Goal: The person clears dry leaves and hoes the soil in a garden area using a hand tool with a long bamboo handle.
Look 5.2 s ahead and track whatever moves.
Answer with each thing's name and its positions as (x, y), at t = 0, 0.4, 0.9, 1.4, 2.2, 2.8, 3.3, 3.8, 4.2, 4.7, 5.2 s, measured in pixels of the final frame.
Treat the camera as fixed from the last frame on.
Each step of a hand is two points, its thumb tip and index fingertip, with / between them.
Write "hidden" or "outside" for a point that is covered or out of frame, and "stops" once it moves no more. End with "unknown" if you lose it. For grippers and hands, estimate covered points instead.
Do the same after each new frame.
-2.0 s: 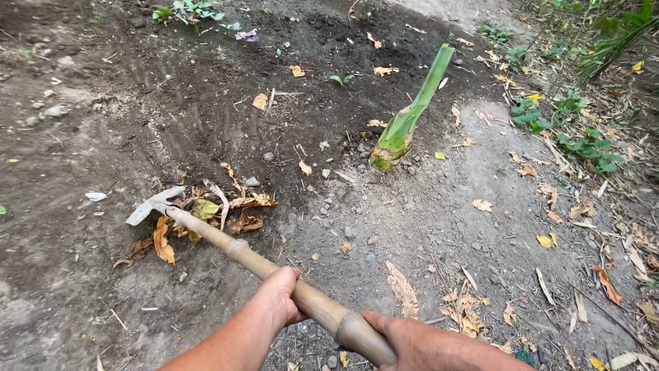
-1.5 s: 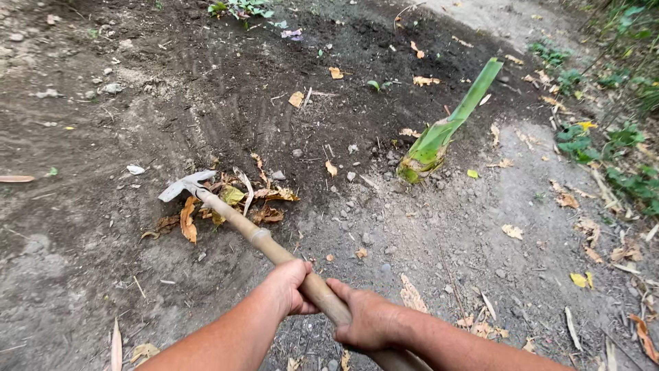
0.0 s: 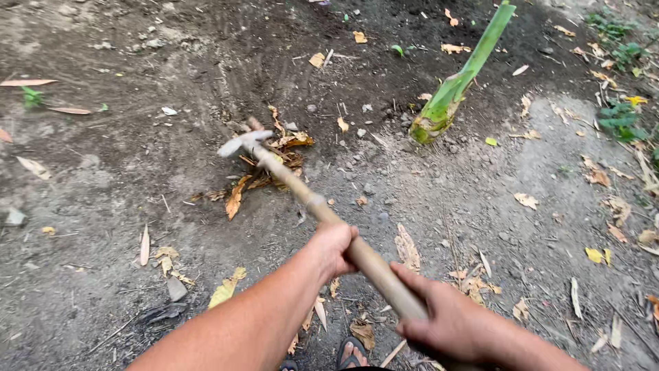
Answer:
hoe with long bamboo handle: (355, 250) (344, 214) (347, 287) (295, 172) (343, 275) (353, 198) (364, 248) (389, 320) (377, 205) (410, 280) (414, 322)
pile of dry leaves: (268, 165) (261, 156) (253, 179) (275, 187) (260, 177) (272, 179) (262, 178) (284, 214) (284, 217) (288, 215) (293, 230)
left hand: (358, 230)/(354, 231) (325, 205)/(326, 207) (345, 256)/(348, 266) (291, 160)/(298, 164) (339, 248)/(347, 263) (351, 195)/(353, 194) (339, 229)/(338, 233) (381, 279)/(372, 277) (378, 206)/(377, 204) (366, 250)/(355, 251) (418, 286)/(416, 314)
right hand: (395, 327)/(388, 261) (350, 246)/(344, 211) (414, 359)/(400, 333) (310, 228)/(313, 175) (400, 349)/(388, 292) (372, 244)/(363, 204) (381, 309)/(386, 256) outside (377, 240)/(377, 212) (442, 340)/(439, 293) outside/(493, 370)

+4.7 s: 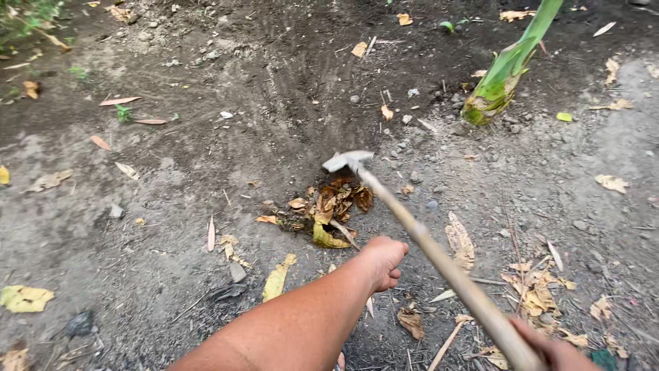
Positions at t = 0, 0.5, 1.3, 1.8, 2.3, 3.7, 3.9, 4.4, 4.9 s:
hoe with long bamboo handle: (458, 280) (462, 326) (385, 299) (366, 293) outside (438, 349) (432, 289) (450, 314) outside
pile of dry leaves: (327, 208) (332, 223) (314, 218) (310, 206) (324, 213) (344, 231) (350, 235) (350, 235) (366, 246)
left hand: (408, 245)/(398, 247) (466, 287)/(466, 319) (391, 283)/(390, 289) (367, 266)/(367, 274) (446, 362)/outside (430, 295)/(434, 303) (427, 249)/(420, 248) (461, 298)/(462, 315) (464, 334)/(441, 320)
right hand: (494, 349)/(493, 298) outside outside/(415, 329) (375, 352)/(386, 301) outside outside outside/(483, 366) outside/(476, 352) outside

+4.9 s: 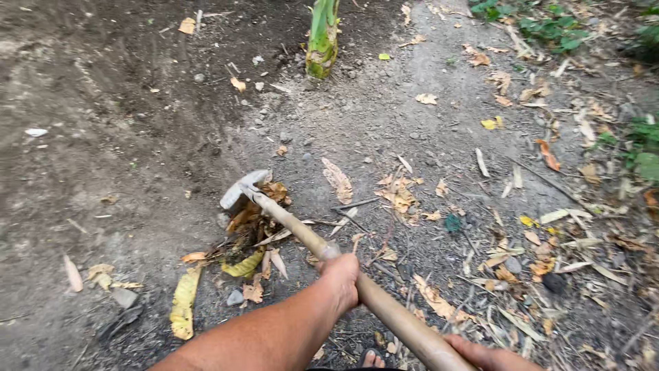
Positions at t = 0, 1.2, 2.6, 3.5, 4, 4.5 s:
hoe with long bamboo handle: (367, 289) (310, 291) (324, 241) (325, 241) (365, 250) (373, 255)
left hand: (354, 263)/(336, 261) (300, 256)/(305, 260) (335, 226)/(323, 234) (335, 231)/(341, 239) (365, 235)/(372, 250) (368, 237)/(376, 249)
right hand: (444, 369)/(428, 324) (414, 361)/(402, 342) (351, 268)/(346, 261) (358, 284)/(355, 269) (426, 297)/(408, 277) (443, 308)/(423, 278)

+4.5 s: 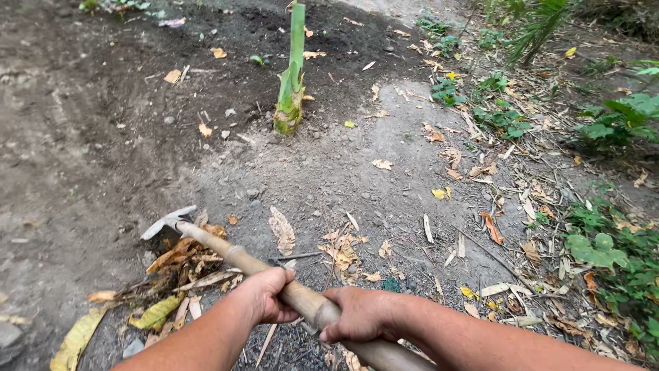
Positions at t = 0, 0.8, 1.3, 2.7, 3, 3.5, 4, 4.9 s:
hoe with long bamboo handle: (283, 288) (260, 288) (287, 300) (251, 339) (134, 294) (96, 263) (206, 320) (312, 324)
pile of dry leaves: (180, 273) (180, 273) (180, 273) (178, 253) (178, 243) stops
long yellow leaf: (76, 339) (76, 339) (76, 339) (76, 339) (76, 339) (76, 339) (76, 339) (105, 343)
narrow pale dry leaf: outside outside outside outside outside outside outside (12, 321)
left hand: (294, 271)/(302, 286) (279, 273)/(287, 288) (293, 279)/(300, 291) (241, 315)/(227, 316) (121, 264)/(98, 270) (114, 244)/(108, 253) (224, 300)/(233, 307) (294, 305)/(305, 306)
right hand: (320, 345)/(319, 315) (257, 332)/(270, 322) (310, 366)/(313, 328) outside/(332, 360) (162, 359)/(156, 311) (116, 306)/(125, 272) outside/(270, 325) outside/(376, 332)

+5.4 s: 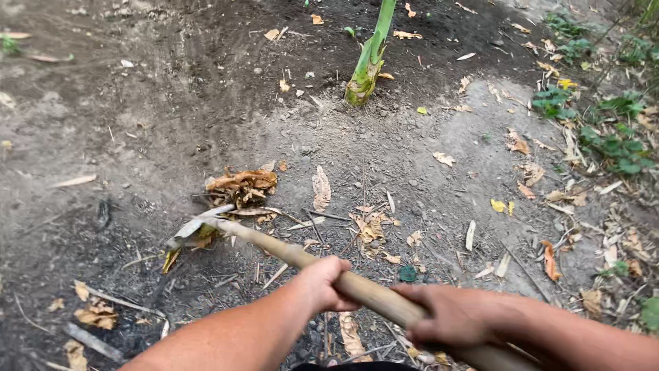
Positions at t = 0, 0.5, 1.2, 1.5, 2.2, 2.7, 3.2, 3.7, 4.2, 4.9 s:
hoe with long bamboo handle: (340, 278) (357, 262) (357, 265) (385, 278) (413, 276) (405, 262) (390, 197) (406, 165) (400, 90) outside
pile of dry leaves: (235, 198) (269, 203) (263, 196) (291, 200) (338, 189) stops
long yellow leaf: (173, 255) (209, 255) (209, 255) (209, 255) (209, 255) (209, 255) (209, 255) hidden hidden hidden
left hand: (347, 265)/(349, 278) (358, 248)/(348, 249) (354, 248)/(359, 260) (379, 257)/(368, 260) (393, 254)/(391, 267) (391, 239)/(379, 241) (392, 202)/(399, 209) (386, 146)/(375, 153) (367, 89)/(376, 93) outside
right hand: (410, 338)/(392, 292) (440, 340)/(419, 281) (427, 324)/(410, 280) (455, 324)/(440, 306) (467, 349)/(447, 291) (488, 342)/(457, 292) (413, 234)/(404, 207) (473, 169)/(442, 162) (404, 96)/(414, 66) outside

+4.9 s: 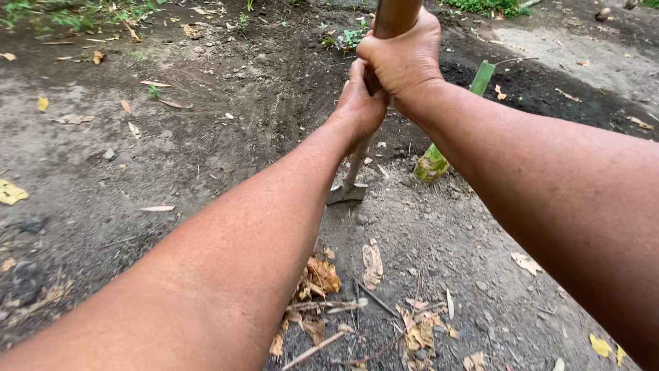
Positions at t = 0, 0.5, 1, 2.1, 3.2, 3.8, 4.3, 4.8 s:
hoe with long bamboo handle: (373, 93) (354, 102) (355, 83) (371, 78) (390, 35) (371, 53) (371, 69) (352, 52)
left hand: (391, 89)/(372, 53) (366, 126)/(362, 85) (373, 100)/(361, 79) (381, 82)/(367, 67) (400, 45)/(396, 26) (380, 73)/(374, 63) (370, 95)/(363, 86) (357, 77)/(351, 68)
right hand: (361, 42)/(373, 30) (359, 39)/(370, 35) (339, 23)/(355, 21) (360, 38)/(370, 29) outside (379, 5)/(386, 2) (381, 20)/(388, 16) outside

